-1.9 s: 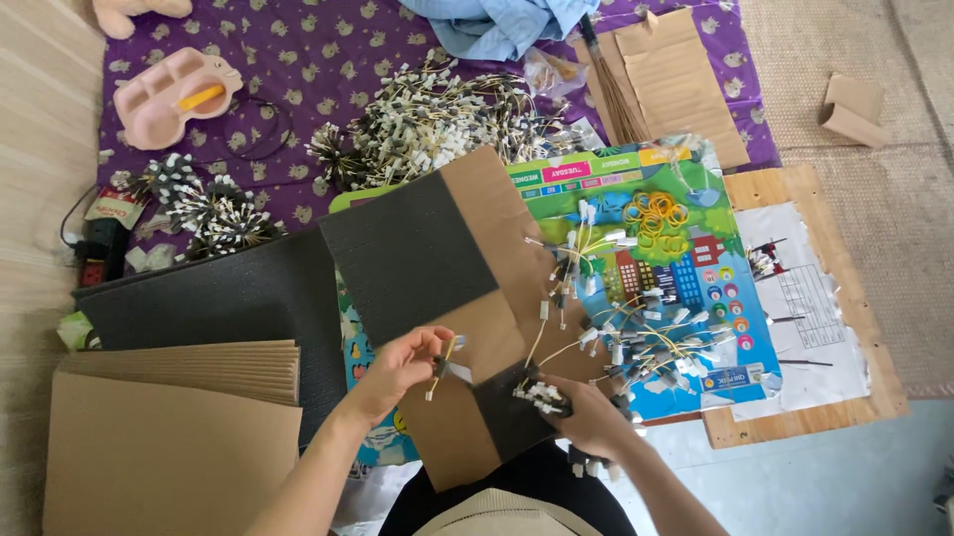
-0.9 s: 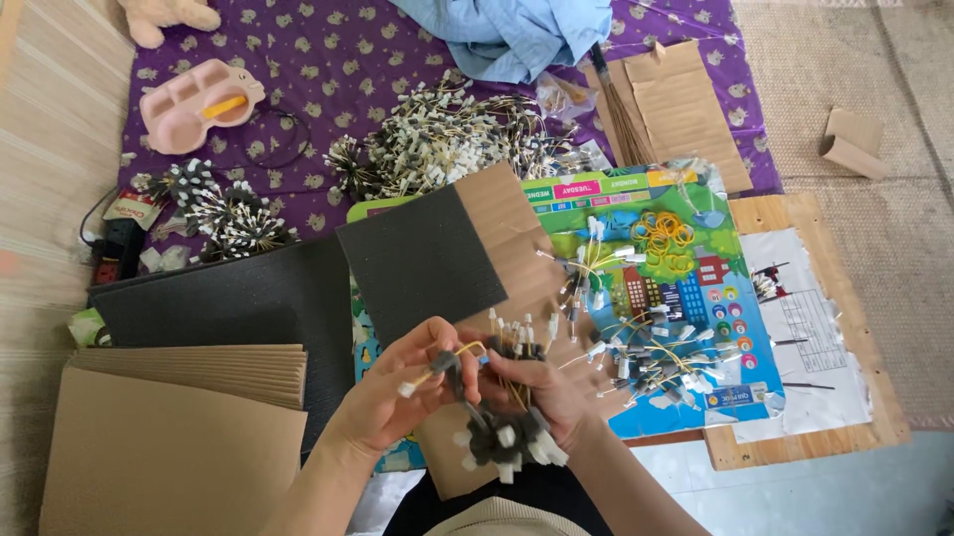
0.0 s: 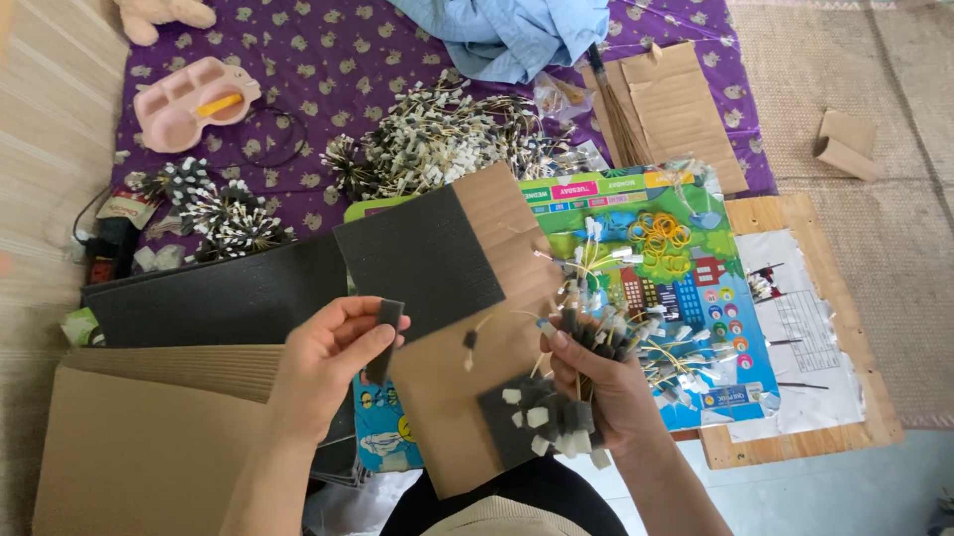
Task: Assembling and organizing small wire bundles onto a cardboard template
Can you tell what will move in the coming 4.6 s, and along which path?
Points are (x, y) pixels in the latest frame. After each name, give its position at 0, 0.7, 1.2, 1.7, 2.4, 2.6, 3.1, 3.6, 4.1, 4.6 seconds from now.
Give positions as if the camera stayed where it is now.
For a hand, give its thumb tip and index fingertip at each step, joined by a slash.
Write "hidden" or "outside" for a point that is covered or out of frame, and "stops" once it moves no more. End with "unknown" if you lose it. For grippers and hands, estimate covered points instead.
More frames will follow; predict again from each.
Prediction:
bunch of foam-wrapped wires: (578, 380) (577, 410) (574, 417) (572, 417) (571, 420) (572, 422) (578, 425) (593, 467) (585, 444) (584, 432)
yellow wire with white connectors: (499, 314) (491, 339) (476, 337) (478, 351) (472, 323) (464, 334) (480, 343) (462, 473) (467, 443) (481, 370)
black foam strip: (383, 341) (496, 385) (498, 387) (499, 382) (499, 366) (491, 382) (506, 377) (494, 418) (509, 396) (522, 382)
left hand: (395, 332)/(395, 306) (509, 361)/(492, 306) (509, 371)/(489, 333) (510, 366)/(485, 347) (503, 381)/(508, 375) (497, 381)/(515, 363) (500, 395)/(510, 385) (466, 361)/(500, 359) (512, 406)/(507, 396) (511, 416)/(513, 405)
right hand: (554, 339)/(549, 323) (536, 366)/(540, 353) (541, 367)/(535, 360) (537, 372)/(534, 359) (534, 371)/(535, 372) (540, 368)/(532, 381) (540, 382)/(542, 373) (537, 464)/(542, 447) (530, 414)/(550, 420) (550, 380)/(553, 403)

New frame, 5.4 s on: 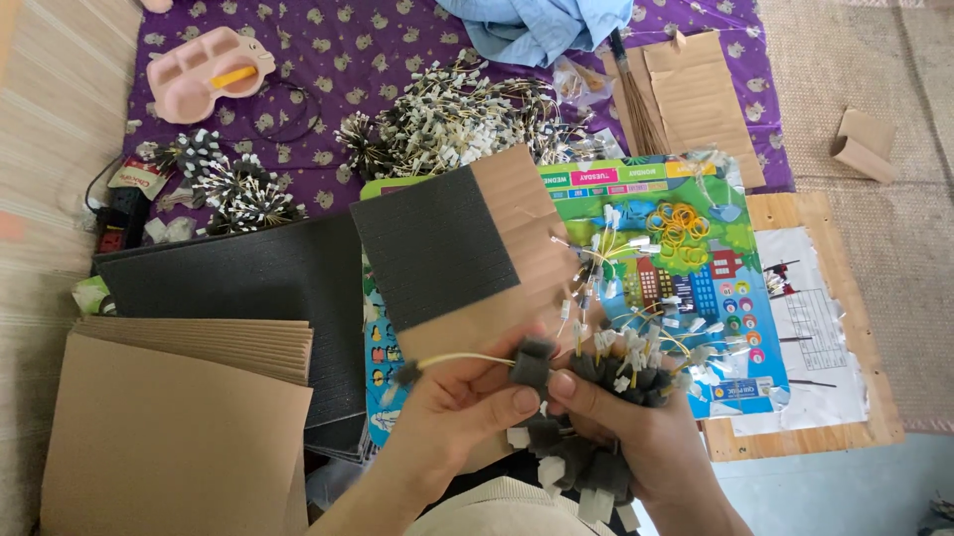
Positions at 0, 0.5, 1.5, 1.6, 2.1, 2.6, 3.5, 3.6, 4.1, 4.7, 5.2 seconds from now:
bunch of foam-wrapped wires: (604, 417) (588, 405) (651, 410) (633, 410) (623, 393) (631, 392) (601, 432) (602, 432) (610, 423) (617, 420) (619, 425)
yellow wire with white connectors: (465, 357) (499, 346) hidden hidden hidden hidden hidden hidden hidden hidden hidden
yellow wire with white connectors: hidden hidden (580, 350) (584, 346) (573, 349) (557, 354) (538, 408) (534, 406) (536, 394) (504, 328) (522, 315)
yellow wire with white connectors: (562, 325) (562, 325) (562, 325) (562, 325) (529, 306) (539, 314) stops
black foam strip: (532, 365) (533, 313) hidden hidden hidden hidden hidden hidden hidden hidden hidden
black foam strip: hidden hidden hidden hidden hidden hidden (539, 379) (536, 380) (450, 355) (529, 410) (535, 405)
left hand: (531, 399)/(542, 332) (530, 400)/(514, 391) (568, 374)/(541, 359) (565, 359)/(544, 352) (535, 325)/(522, 313) (534, 358)/(542, 365) (526, 375)/(544, 369) (524, 376)/(536, 371) (466, 351)/(468, 328) (552, 377)/(529, 364) (560, 371)/(526, 353)
right hand: (559, 378)/(567, 381) (554, 368)/(546, 358) (610, 372)/(622, 392) (589, 369)/(606, 393) (572, 352)/(583, 374) (596, 346)/(590, 348) (570, 408)/(555, 379) (569, 409)/(556, 380) (578, 398)/(585, 390) (583, 362)/(575, 392) (578, 377)/(579, 387)

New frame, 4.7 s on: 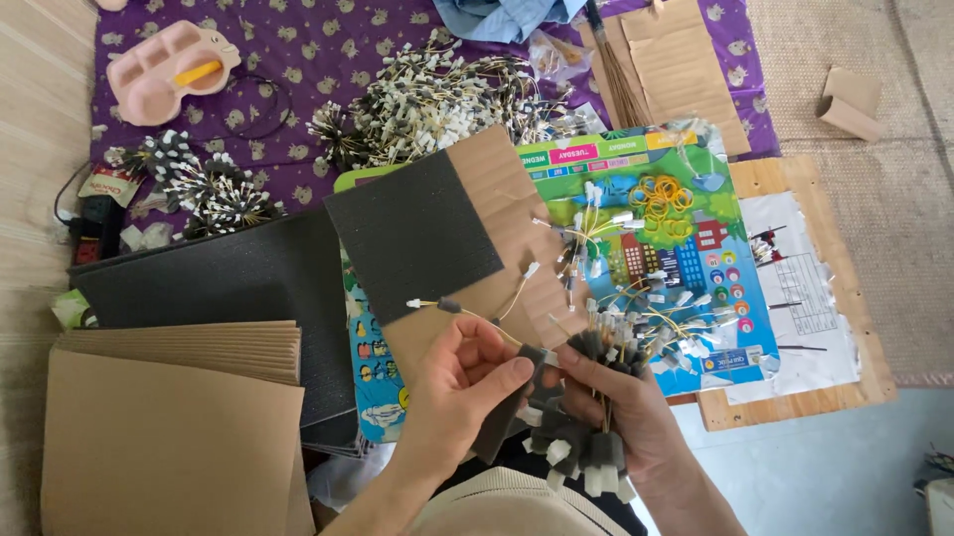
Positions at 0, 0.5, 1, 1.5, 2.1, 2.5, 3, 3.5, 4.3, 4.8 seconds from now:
bunch of foam-wrapped wires: (599, 405) (600, 411) (611, 409) (613, 443) (600, 435) (619, 426) (611, 425) (619, 421) (614, 414) (602, 412)
yellow wire with white connectors: (480, 319) (497, 305) (502, 290) (444, 421) (469, 359) (485, 319) (498, 294) (465, 334) (451, 388) (537, 373)
black foam strip: (507, 402) (514, 396) (527, 364) (512, 398) (528, 383) (548, 371) (548, 353) (536, 361) (535, 380) (551, 414)
left hand: (529, 367)/(505, 355) (536, 361)/(501, 344) (521, 386)/(520, 385) (483, 356)/(513, 349) (526, 388)/(530, 377) (509, 398)/(529, 401) (517, 383)/(544, 370) (537, 417)/(544, 332) (548, 403)/(549, 351) (562, 431)/(520, 458)
right hand: (562, 348)/(556, 379) (557, 364)/(559, 374) (574, 352)/(577, 369) (566, 429)/(560, 419) (545, 385)/(587, 396) (582, 352)/(578, 399) (577, 359)/(582, 385) (576, 380)/(576, 363) (564, 353)/(580, 391) (572, 349)/(549, 333)

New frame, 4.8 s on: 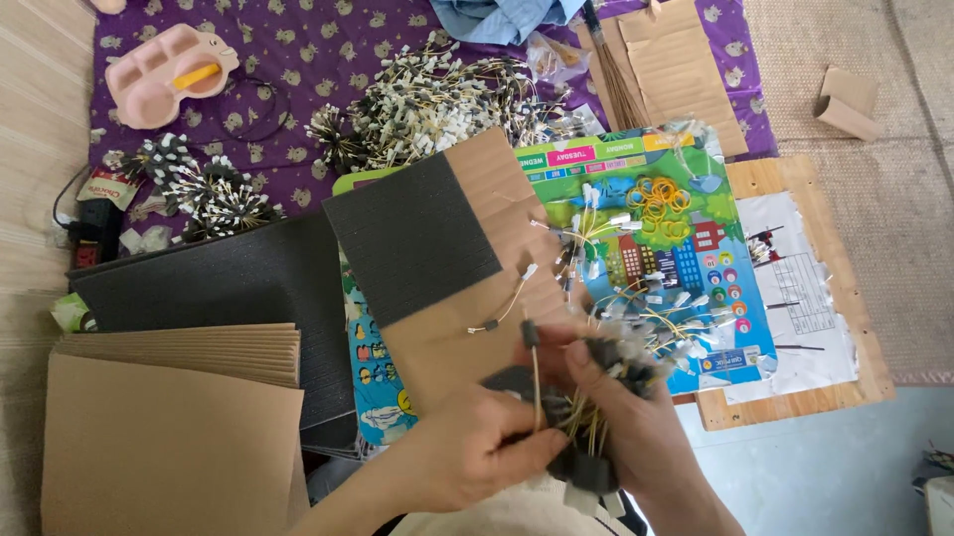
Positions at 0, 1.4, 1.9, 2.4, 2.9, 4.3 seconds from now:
bunch of foam-wrapped wires: (599, 414) (623, 399) (580, 412) (591, 399) (598, 412) (628, 445)
yellow wire with white connectors: (511, 302) (547, 327) (554, 318) (528, 303) (483, 294) (499, 322)
black foam strip: hidden hidden (535, 370) (488, 355) (534, 352) (568, 373)
left hand: (560, 434)/(518, 460) (516, 317)/(524, 336) (532, 372)/(543, 360) (485, 362)/(492, 345) (541, 358)/(513, 323) (547, 387)/(525, 365)
right hand: (570, 351)/(547, 336) (590, 368)/(574, 367) (579, 357)/(564, 358) (562, 365)/(556, 354) (560, 365)/(569, 373) (609, 382)/(612, 402)

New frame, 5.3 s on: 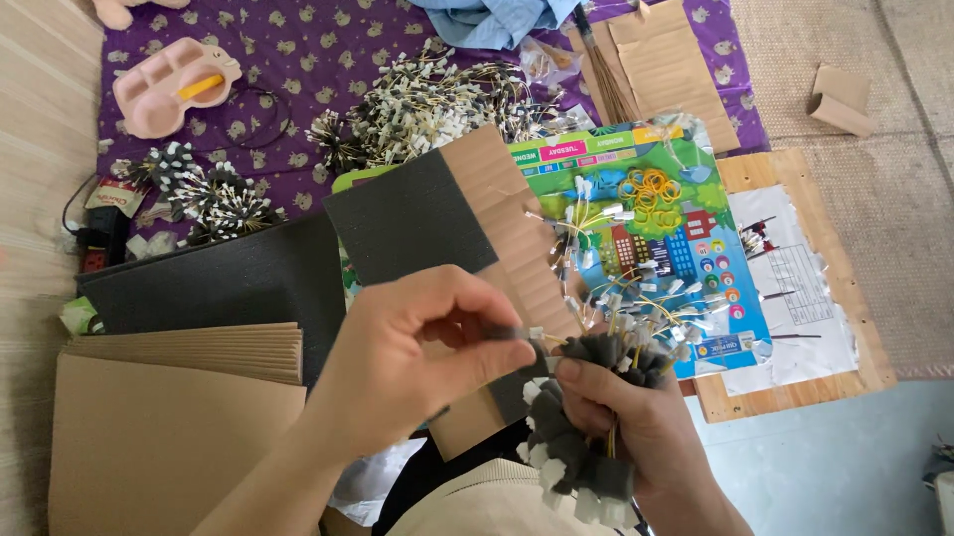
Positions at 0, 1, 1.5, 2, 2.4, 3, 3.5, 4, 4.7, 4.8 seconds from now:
bunch of foam-wrapped wires: (601, 417) (602, 409) (605, 415) (605, 414) (596, 413) (568, 390) (644, 378) (675, 369) (678, 344) (659, 333)
yellow wire with white connectors: hidden (478, 312) (461, 306) (441, 383) (448, 405) hidden hidden hidden hidden hidden
black foam strip: (514, 339) (531, 345) (539, 336) (524, 364) (526, 371) hidden hidden hidden hidden hidden
left hand: (530, 355)/(511, 336) (532, 399)/(533, 384) (527, 382)/(547, 344) (527, 401)/(539, 331) (531, 393)/(534, 341) (541, 395)/(493, 423) (626, 340)/(610, 373) (661, 348)/(621, 370) (613, 248)/(620, 246) (617, 276)/(634, 271)
right hand: (560, 366)/(586, 360) (567, 340)/(559, 361) (580, 365)/(570, 363) (568, 369)/(566, 357) (564, 348)/(565, 358) (551, 349)/(525, 338) (656, 348)/(639, 321) (663, 335)/(658, 320) (670, 295)/(659, 292) (637, 292)/(633, 302)

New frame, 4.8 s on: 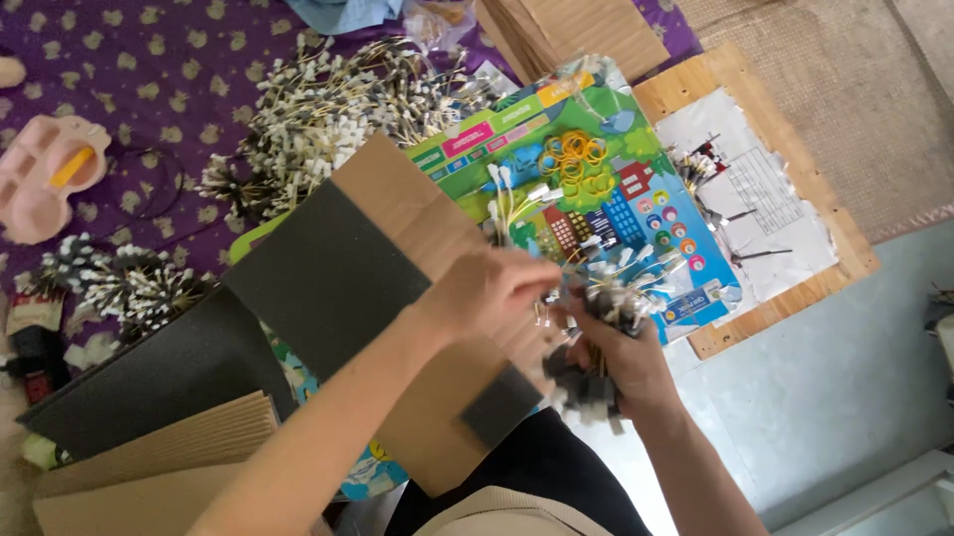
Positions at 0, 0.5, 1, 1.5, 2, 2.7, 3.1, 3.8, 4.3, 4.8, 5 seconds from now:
bunch of foam-wrapped wires: (599, 350) (567, 445) (556, 444) (543, 484) (563, 510) outside outside outside outside outside outside
yellow wire with white connectors: (543, 302) (524, 351) (521, 353) (460, 410) (465, 427) (459, 479) outside outside (462, 472) (444, 487) (432, 501)
black foam strip: hidden (505, 391) (490, 417) (448, 501) (465, 522) (512, 482) (477, 512) outside (504, 532) (490, 535) outside
left hand: (544, 290)/(561, 280) (508, 398)/(496, 366) (478, 416)/(485, 401) (461, 487)/(455, 434) (481, 505)/(449, 473) (474, 499)/(481, 475) (440, 476)/(463, 459) outside outside outside outside
right hand: (565, 311)/(565, 319) (553, 401)/(522, 395) (541, 395)/(520, 401) (505, 442)/(505, 423) (516, 474)/(513, 445) (548, 481)/(543, 486) outside/(528, 523) outside (538, 494)/(557, 507) (529, 507)/outside (527, 530)/outside

